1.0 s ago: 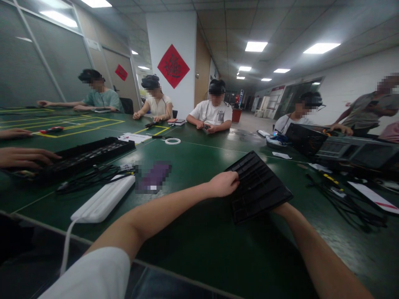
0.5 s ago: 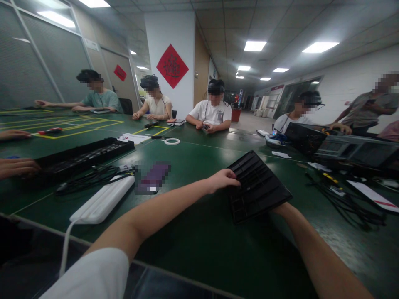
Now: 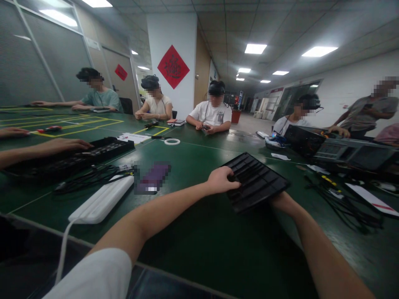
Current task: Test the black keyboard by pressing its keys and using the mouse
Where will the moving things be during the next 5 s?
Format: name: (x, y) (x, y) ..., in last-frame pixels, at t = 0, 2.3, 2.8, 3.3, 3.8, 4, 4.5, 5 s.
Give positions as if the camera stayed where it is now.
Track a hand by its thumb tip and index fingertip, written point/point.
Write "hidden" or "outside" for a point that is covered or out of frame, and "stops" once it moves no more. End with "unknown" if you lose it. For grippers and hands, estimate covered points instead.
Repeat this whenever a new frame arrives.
left hand: (238, 184)/(231, 178) (231, 174)/(231, 178) (236, 177)/(233, 180) (240, 181)/(235, 181) (237, 182)/(232, 184) (233, 182)/(234, 181) (236, 180)/(230, 184) (233, 182)/(232, 181)

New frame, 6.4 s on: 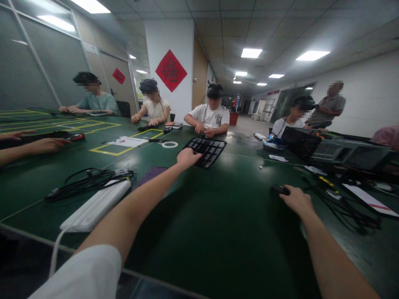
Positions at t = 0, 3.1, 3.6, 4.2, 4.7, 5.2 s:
black keyboard: (204, 152) (247, 190) stops
left hand: (201, 155)/(194, 158) (228, 186)/(231, 189) (229, 190)/(233, 190) (234, 184)/(229, 187) (232, 186)/(231, 188) (232, 184)/(229, 181)

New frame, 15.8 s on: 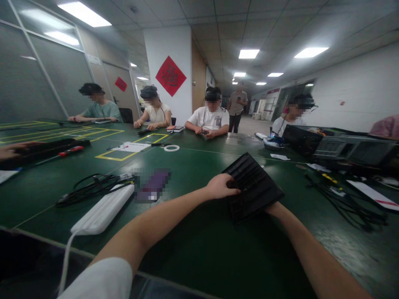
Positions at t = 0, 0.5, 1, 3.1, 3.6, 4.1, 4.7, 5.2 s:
black keyboard: (251, 186) (197, 148) (159, 159) (249, 188) stops
left hand: (241, 192)/(234, 186) (195, 152)/(189, 157) (166, 159)/(158, 159) (221, 174)/(222, 177) (233, 187)/(233, 186) (231, 188)/(230, 188) (233, 185)/(230, 189) (233, 184)/(229, 181)
right hand: (251, 186)/(247, 183) (266, 189)/(268, 179) (267, 191)/(269, 182) unknown

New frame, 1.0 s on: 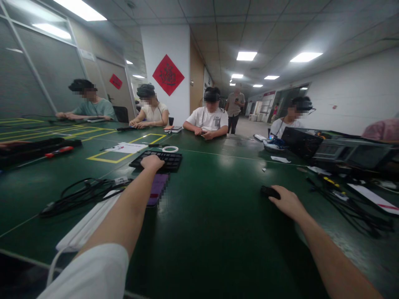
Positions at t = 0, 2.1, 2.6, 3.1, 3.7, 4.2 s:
black keyboard: (158, 161) (255, 193) stops
left hand: (165, 162)/(156, 161) (225, 178)/(225, 182) (239, 192)/(238, 192) (237, 193)/(235, 193) (239, 191)/(235, 194) (238, 190)/(233, 186)

